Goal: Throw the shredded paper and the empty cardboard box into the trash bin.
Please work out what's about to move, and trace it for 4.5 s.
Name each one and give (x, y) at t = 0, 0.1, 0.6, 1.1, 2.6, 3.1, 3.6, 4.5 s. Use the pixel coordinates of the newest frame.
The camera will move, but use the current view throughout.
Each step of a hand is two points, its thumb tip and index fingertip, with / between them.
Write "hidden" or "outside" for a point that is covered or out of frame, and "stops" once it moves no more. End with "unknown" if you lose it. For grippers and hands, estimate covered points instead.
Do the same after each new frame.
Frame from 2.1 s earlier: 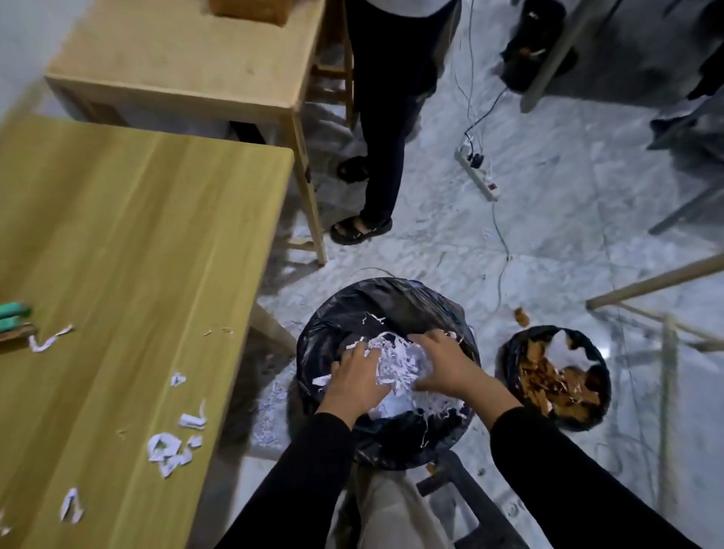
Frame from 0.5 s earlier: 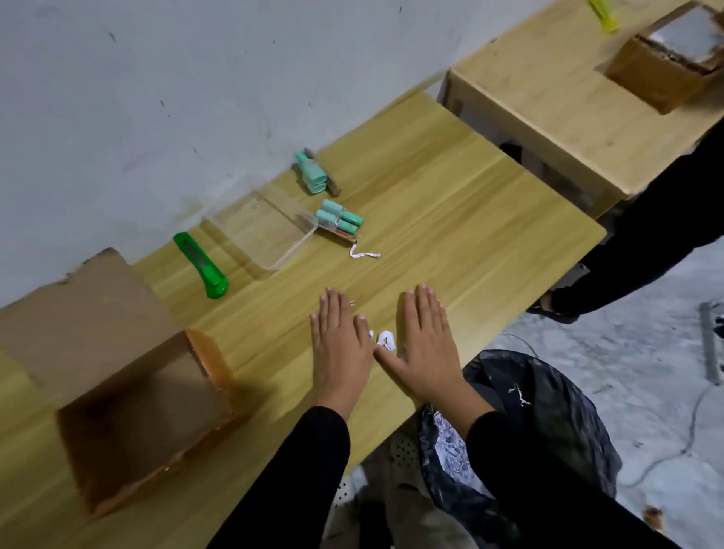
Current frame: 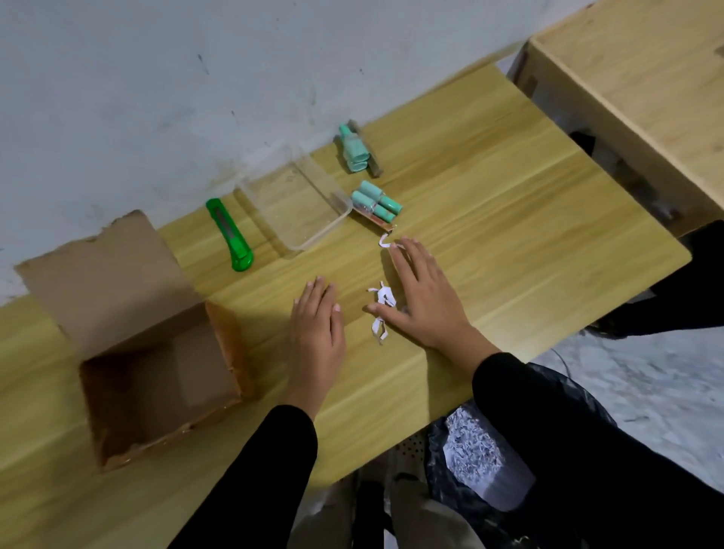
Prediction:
small white paper scraps: (382, 308) (380, 308) (373, 315) (363, 317) hidden hidden hidden hidden
empty brown cardboard box: (153, 362) (153, 362) (153, 362) (153, 362) (153, 362) (153, 362) (198, 337) (612, 416)
left hand: (334, 305)/(334, 287) (333, 313)/(329, 292) (328, 321)/(324, 295) (312, 348)/(310, 319) (445, 369)/(438, 329) (220, 333)/(212, 300) (83, 416)/(71, 387) (607, 459)/(613, 414)
right hand: (367, 303)/(394, 247) (360, 303)/(384, 245) (348, 346)/(361, 285) (338, 328)/(347, 291) (562, 498)/(583, 477) (314, 339)/(327, 303) (224, 365)/(207, 325) outside

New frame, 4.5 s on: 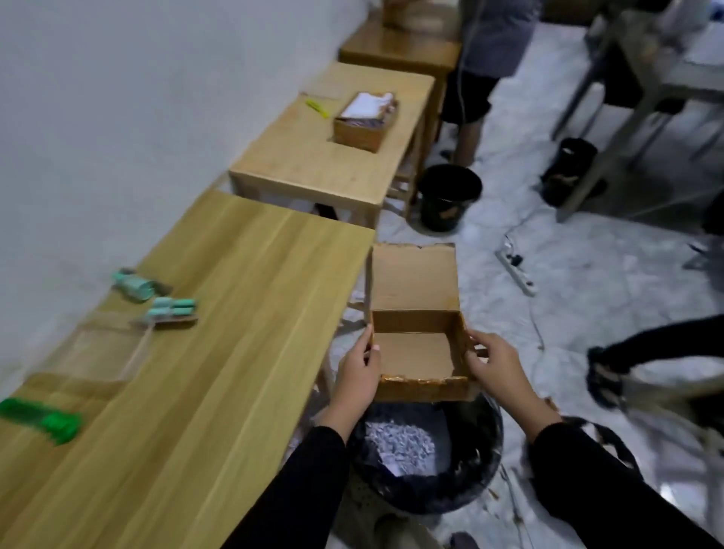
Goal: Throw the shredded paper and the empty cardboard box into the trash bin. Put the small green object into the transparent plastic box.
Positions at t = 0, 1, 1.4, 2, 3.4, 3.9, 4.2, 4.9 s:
empty brown cardboard box: (417, 334) (392, 430) (392, 430) hidden hidden hidden hidden hidden
mint green bottle-shaped item on card: (137, 285) (137, 285) (137, 285) (137, 285) (137, 285) (124, 274) (125, 273) (126, 287)
pack of mint green tubes: (172, 310) (172, 310) (172, 310) (157, 311) (135, 315) (128, 308) (130, 302) (149, 304)
left hand: (377, 342)/(371, 321) (299, 334)/(295, 318) (94, 350)/(74, 345) (60, 374)/(27, 373) (49, 387)/(12, 382) (49, 388)/(13, 383) (52, 388)/(15, 382) (57, 386)/(17, 378)
right hand: (469, 354)/(464, 332) (358, 337)/(364, 314) (212, 306)/(216, 280) (151, 321)/(156, 278) (137, 322)/(136, 291) (115, 313)/(127, 265) (113, 307)/(126, 264) (137, 306)/(130, 279)

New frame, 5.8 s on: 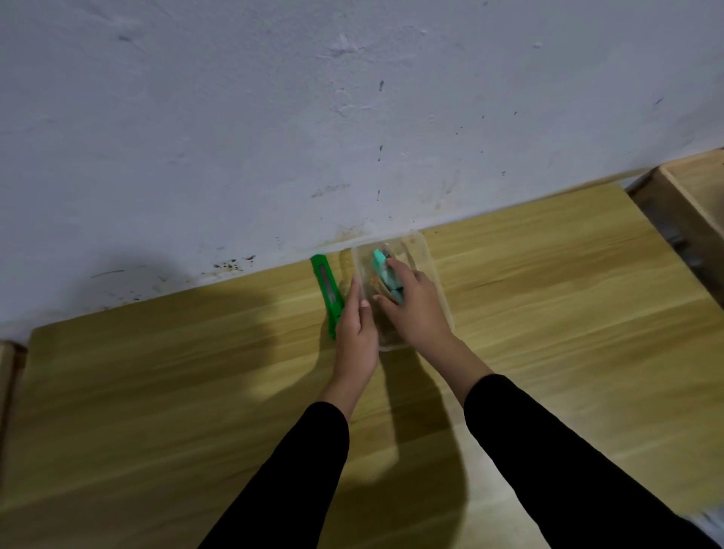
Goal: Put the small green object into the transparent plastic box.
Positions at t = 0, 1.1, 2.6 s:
mint green bottle-shaped item on card: (384, 267) (382, 283) (382, 283)
pack of mint green tubes: (394, 292) (393, 309) (403, 270)
right hand: (376, 295)/(388, 257) (403, 324)/(402, 296) (440, 288)/(439, 268)

